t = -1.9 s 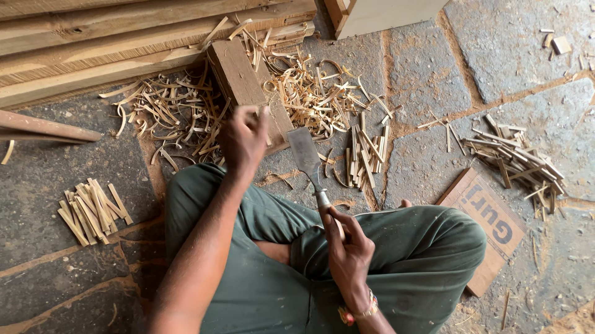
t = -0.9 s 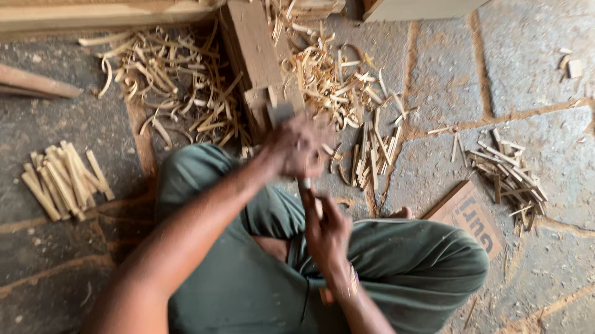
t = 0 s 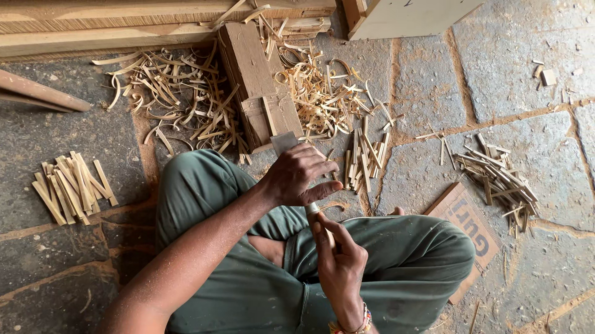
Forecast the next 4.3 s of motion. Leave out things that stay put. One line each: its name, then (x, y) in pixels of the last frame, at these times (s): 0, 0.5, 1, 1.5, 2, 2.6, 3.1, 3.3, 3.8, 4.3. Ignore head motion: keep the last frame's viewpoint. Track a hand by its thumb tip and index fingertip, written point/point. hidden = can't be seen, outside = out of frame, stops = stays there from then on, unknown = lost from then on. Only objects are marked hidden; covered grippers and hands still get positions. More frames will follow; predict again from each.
wide chisel with wooden handle: (307, 193) (297, 169) (314, 155) (307, 157) (307, 159) (312, 180) (301, 197) (297, 193) (288, 158) (308, 160)
thin wooden strip: (270, 116) (270, 116) (264, 109) (258, 109) (262, 116) stops
left hand: (337, 190)/(332, 169) (331, 163)/(331, 138) (273, 118)/(270, 118) (262, 118)/(258, 124) (263, 117)/(256, 122) (302, 133)/(298, 130) (331, 189)/(318, 181) (329, 187)/(326, 162) (322, 144)/(322, 118) (265, 118)/(259, 122)
right hand: (319, 228)/(320, 214) (307, 199)/(306, 203) (320, 185)/(321, 177) (313, 185)/(314, 182) (313, 186)/(314, 185) (326, 215)/(325, 206) (313, 234)/(312, 224) (308, 230)/(307, 229) (299, 190)/(298, 191) (317, 190)/(317, 183)

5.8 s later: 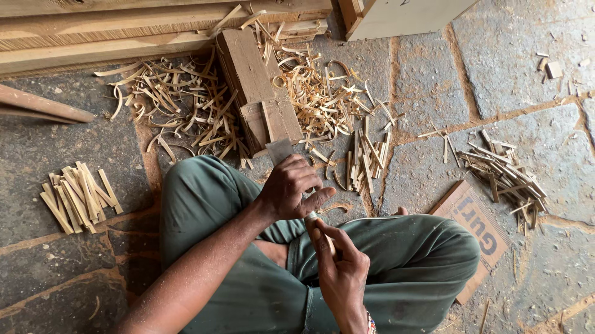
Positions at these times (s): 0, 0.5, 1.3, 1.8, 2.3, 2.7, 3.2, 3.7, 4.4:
wide chisel with wooden handle: (304, 202) (300, 199) (304, 182) (295, 175) (302, 150) (298, 152) (280, 151) (281, 155) (266, 161)
thin wooden strip: (268, 122) (268, 122) (268, 122) (268, 122) (265, 114) (270, 112) (232, 162) (45, 202) hidden
left hand: (333, 194)/(318, 190) (321, 196)/(323, 181) (331, 185)/(324, 170) (324, 169)/(324, 152) (279, 119)/(274, 115) (267, 120)/(261, 122) (223, 152)/(218, 145) (49, 185)/(37, 189) (344, 148)/(339, 145)
right hand: (318, 234)/(317, 224) (310, 228)/(310, 230) (317, 213)/(317, 205) (306, 201)/(304, 206) (311, 178)/(311, 173) (305, 180)/(306, 176) (288, 178)/(291, 174) (281, 182)/(293, 170) (260, 196)/(272, 190)

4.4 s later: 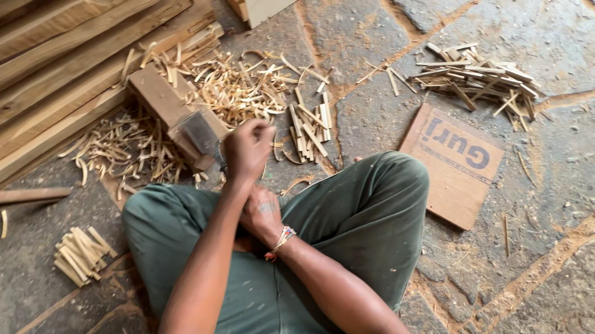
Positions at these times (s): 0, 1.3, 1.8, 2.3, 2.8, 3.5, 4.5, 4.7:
wide chisel with wooden handle: (224, 166) (217, 162) (219, 161) (240, 154) stops
thin wooden strip: hidden (320, 137) (297, 149) (210, 147) (188, 133) (192, 141) (205, 141) (202, 132)
left hand: (273, 126)/(270, 125) (318, 144)/(327, 143) (300, 154)/(300, 143) (191, 139)/(199, 130) (178, 135)/(175, 127) (196, 144)/(191, 144) (223, 155)/(207, 151) (214, 148)/(208, 155)
right hand: (231, 199)/(242, 189) (218, 196)/(235, 164) (226, 197)/(231, 182) (243, 183)/(254, 167) stops

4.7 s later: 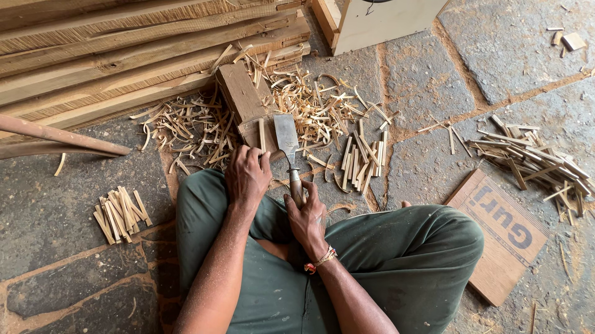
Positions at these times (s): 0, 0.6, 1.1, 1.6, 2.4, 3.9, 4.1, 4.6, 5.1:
wide chisel with wooden handle: (293, 165) (294, 166) (295, 166) (314, 180) (307, 205) (318, 167) (315, 198) (308, 203) (307, 200)
left hand: (266, 152)/(259, 157) (271, 146)/(263, 158) (274, 147)/(263, 157) (329, 189)/(325, 175) (333, 198)/(310, 199) (327, 182)/(332, 158) (333, 195)/(329, 189) (331, 195)/(315, 197) (334, 200)/(331, 181)
right hand: (287, 196)/(302, 184) (288, 196)/(302, 184) (289, 195)/(303, 184) (324, 218)/(330, 200) (317, 237)/(322, 218) (332, 197)/(332, 190) (334, 230)/(335, 216) (323, 232)/(322, 220) (317, 228)/(317, 228)

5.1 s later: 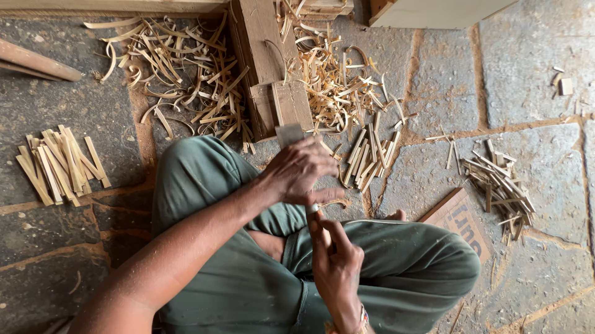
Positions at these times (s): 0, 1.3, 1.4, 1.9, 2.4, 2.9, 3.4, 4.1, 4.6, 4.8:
wide chisel with wooden handle: (308, 190) (310, 148) (308, 146) (318, 156) (306, 197) (306, 198) (305, 196) (306, 193) (302, 180) (292, 148)
left hand: (339, 198)/(332, 171) (274, 111)/(267, 114) (269, 108)/(262, 113) (268, 96)/(263, 102) (336, 195)/(307, 190) (339, 195)/(310, 190) (340, 198)/(315, 185) (340, 194)/(322, 172) (335, 175)/(326, 152) (325, 138)/(322, 116)
right hand: (317, 226)/(316, 224) (319, 178)/(317, 170) (316, 178)/(315, 170) (326, 193)/(325, 184) (319, 232)/(319, 220) (320, 233)/(319, 221) (315, 234)/(314, 225) (321, 228)/(319, 225) (317, 215)/(317, 214) (303, 181)/(303, 183)

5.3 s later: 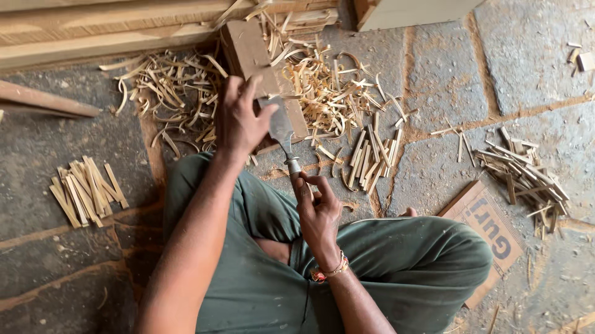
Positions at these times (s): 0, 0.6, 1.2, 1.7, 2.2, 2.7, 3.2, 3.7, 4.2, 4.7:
wide chisel with wooden handle: (289, 154) (286, 156) (321, 199) (316, 202) (317, 199) (322, 200) (320, 199) (298, 159) (293, 153) (292, 151)
left hand: (272, 107)/(257, 84) (205, 71)/(160, 57) (351, 206)/(343, 183) (349, 204)/(331, 192) (353, 201)/(332, 190) (358, 203)/(336, 189) (353, 214)/(349, 177) (332, 155)/(330, 125) (267, 100)/(265, 89) (176, 70)/(149, 54)
right hand: (300, 181)/(301, 179) (297, 184)/(296, 181) (340, 233)/(336, 221) (333, 232)/(331, 222) (335, 232)/(333, 220) (340, 232)/(337, 220) (337, 229)/(335, 230) (312, 184)/(314, 185) (308, 180)/(307, 174) (307, 178)/(307, 173)

